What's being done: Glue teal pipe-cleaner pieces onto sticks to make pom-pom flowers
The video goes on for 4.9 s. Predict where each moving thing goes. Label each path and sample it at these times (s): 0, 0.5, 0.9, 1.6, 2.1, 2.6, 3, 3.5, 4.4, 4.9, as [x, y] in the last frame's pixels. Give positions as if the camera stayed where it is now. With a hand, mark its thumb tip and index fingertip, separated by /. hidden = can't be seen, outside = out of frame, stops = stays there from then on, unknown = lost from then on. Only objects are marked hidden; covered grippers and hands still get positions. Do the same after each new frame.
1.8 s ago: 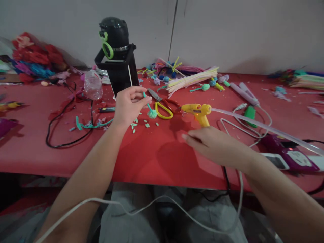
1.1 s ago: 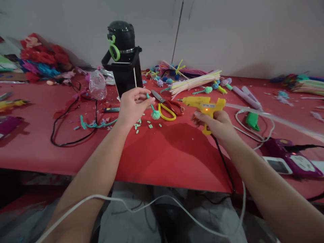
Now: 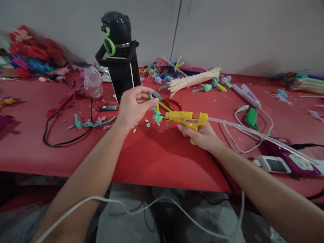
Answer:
teal pipe-cleaner pom-pom flower: [157, 115] [157, 116] [157, 115] [153, 112] [152, 112] [151, 109] [152, 109] [154, 111] [155, 113] [156, 114]
yellow hot glue gun: [190, 119] [189, 120] [189, 120] [209, 110] stops
small teal pipe-cleaner snippet: [158, 124] [158, 124] [158, 124] [158, 124] [158, 124] [164, 122] [169, 120] stops
left hand: [157, 101]/[154, 95] [157, 101]/[154, 95] [156, 101]/[154, 95] [151, 97]/[149, 91] [150, 97]/[148, 91] [146, 94]/[144, 88] [147, 95]/[145, 90] [150, 97]/[148, 92] [152, 99]/[151, 93] [154, 99]/[152, 93]
right hand: [178, 125]/[181, 130] [177, 125]/[177, 126] [178, 125]/[175, 123] [197, 119]/[210, 126] [186, 134]/[187, 139] [164, 124]/[163, 124] [171, 121]/[169, 122] [170, 117]/[172, 119] [170, 118]/[171, 119] [168, 119]/[169, 118]

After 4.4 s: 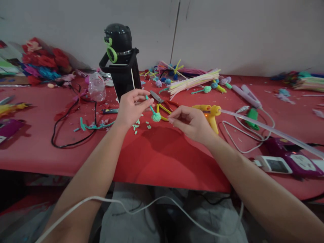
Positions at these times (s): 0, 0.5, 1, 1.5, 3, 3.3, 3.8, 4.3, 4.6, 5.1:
teal pipe-cleaner pom-pom flower: [155, 115] [156, 116] [156, 116] [158, 118] [161, 124] [162, 125] [162, 126] [160, 123] [158, 120] [158, 117]
left hand: [152, 101]/[151, 96] [154, 102]/[152, 96] [154, 102]/[152, 97] [156, 104]/[154, 99] [164, 108]/[159, 105] [166, 110]/[161, 106] [167, 110]/[162, 106] [161, 106]/[157, 103] [159, 104]/[155, 99] [157, 102]/[153, 99]
right hand: [169, 120]/[170, 121] [167, 121]/[168, 120] [166, 122]/[168, 123] [168, 120]/[173, 122] [170, 119]/[170, 121] [168, 119]/[168, 123] [166, 121]/[165, 126] [169, 120]/[167, 123] [168, 119]/[167, 122] [185, 103]/[191, 117]

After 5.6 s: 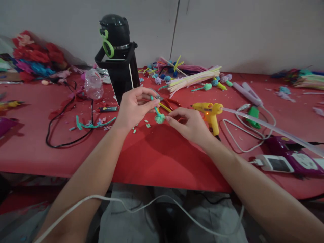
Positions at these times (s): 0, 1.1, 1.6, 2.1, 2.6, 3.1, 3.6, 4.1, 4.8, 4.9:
teal pipe-cleaner pom-pom flower: [159, 117] [162, 118] [162, 119] [163, 119] [160, 116] [138, 95] [135, 93] [133, 92] [156, 106] [158, 109]
small teal pipe-cleaner snippet: hidden hidden hidden hidden hidden hidden hidden [136, 121] [171, 114] [172, 113]
left hand: [160, 102]/[157, 97] [162, 103]/[158, 98] [164, 104]/[159, 100] [164, 105]/[160, 100] [159, 100]/[154, 96] [129, 73]/[119, 75] [124, 74]/[116, 76] [120, 73]/[112, 74] [150, 90]/[144, 87] [152, 93]/[147, 89]
right hand: [167, 118]/[167, 120] [169, 118]/[170, 117] [165, 120]/[165, 118] [167, 120]/[166, 118] [168, 117]/[167, 117] [144, 119]/[143, 119] [138, 118]/[139, 120] [139, 121]/[138, 123] [171, 116]/[171, 116] [173, 114]/[174, 115]

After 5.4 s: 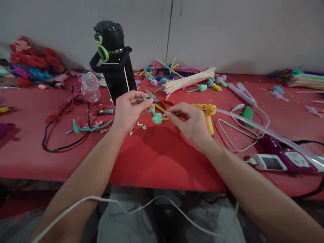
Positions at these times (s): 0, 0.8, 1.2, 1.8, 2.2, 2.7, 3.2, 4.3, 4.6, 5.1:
small teal pipe-cleaner snippet: [165, 113] [160, 117] [159, 117] hidden hidden hidden hidden hidden hidden hidden
left hand: [153, 101]/[149, 98] [157, 102]/[150, 101] [154, 101]/[149, 100] [153, 98]/[146, 96] [157, 103]/[150, 93] [159, 111]/[155, 92] [158, 111]/[155, 96] [158, 110]/[153, 104] [159, 110]/[154, 104] [162, 111]/[157, 105]
right hand: [167, 114]/[167, 115] [164, 117]/[161, 120] [163, 119]/[158, 123] [160, 118]/[169, 116] [161, 118]/[167, 117] [163, 115]/[167, 116] [166, 117]/[166, 118] [167, 116]/[167, 118] [168, 121]/[165, 120] [167, 122]/[165, 121]

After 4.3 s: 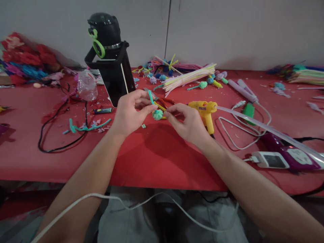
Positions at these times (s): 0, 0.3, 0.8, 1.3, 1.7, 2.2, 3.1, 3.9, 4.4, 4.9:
teal pipe-cleaner pom-pom flower: [157, 113] [157, 113] [158, 114] [158, 116] [158, 115] [158, 115] [151, 110] [147, 107] [154, 113] [156, 115]
yellow hot glue gun: [204, 109] [204, 109] [204, 109] [204, 109] [204, 109] [204, 109] [204, 109] [204, 109] [190, 115] [189, 118]
left hand: [157, 107]/[152, 102] [158, 108]/[153, 102] [161, 109]/[156, 103] [161, 110]/[158, 103] [162, 109]/[156, 103] [162, 109]/[155, 104] [149, 102]/[144, 100] [146, 100]/[146, 96] [154, 106]/[152, 96] [157, 109]/[155, 100]
right hand: [166, 114]/[166, 116] [167, 119]/[164, 119] [166, 120]/[165, 120] [161, 118]/[167, 119] [162, 118]/[166, 118] [158, 119]/[167, 119] [164, 126]/[166, 129] [201, 127]/[213, 128] [182, 124]/[185, 131] [180, 126]/[182, 134]

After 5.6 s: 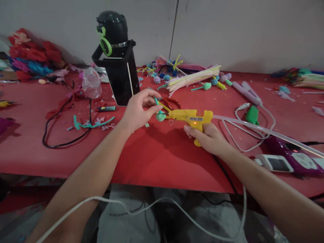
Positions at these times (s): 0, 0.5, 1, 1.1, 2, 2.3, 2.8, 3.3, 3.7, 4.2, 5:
teal pipe-cleaner pom-pom flower: [160, 115] [155, 106] [154, 106] [154, 105] [145, 100] [145, 101] [155, 107] [159, 111] [161, 113] [162, 114] [163, 117]
yellow hot glue gun: [194, 118] [200, 113] [210, 104] stops
small teal pipe-cleaner snippet: hidden hidden hidden hidden hidden [148, 124] [169, 115] [171, 114] [175, 109] [173, 112] [167, 115]
left hand: [161, 109]/[160, 99] [155, 99]/[151, 91] [153, 98]/[150, 89] [152, 98]/[149, 88] [141, 93]/[137, 84] [141, 94]/[138, 85] [151, 98]/[148, 91] [157, 103]/[154, 95] [159, 105]/[156, 96] [162, 107]/[159, 99] [164, 110]/[161, 102]
right hand: [184, 127]/[190, 136] [191, 120]/[195, 127] [198, 113]/[210, 116] [209, 117]/[220, 120] [145, 128]/[146, 126] [150, 124]/[150, 126] [170, 118]/[167, 116] [172, 115]/[170, 117] [177, 111]/[174, 112] [174, 114]/[173, 114] [170, 116]/[168, 119]

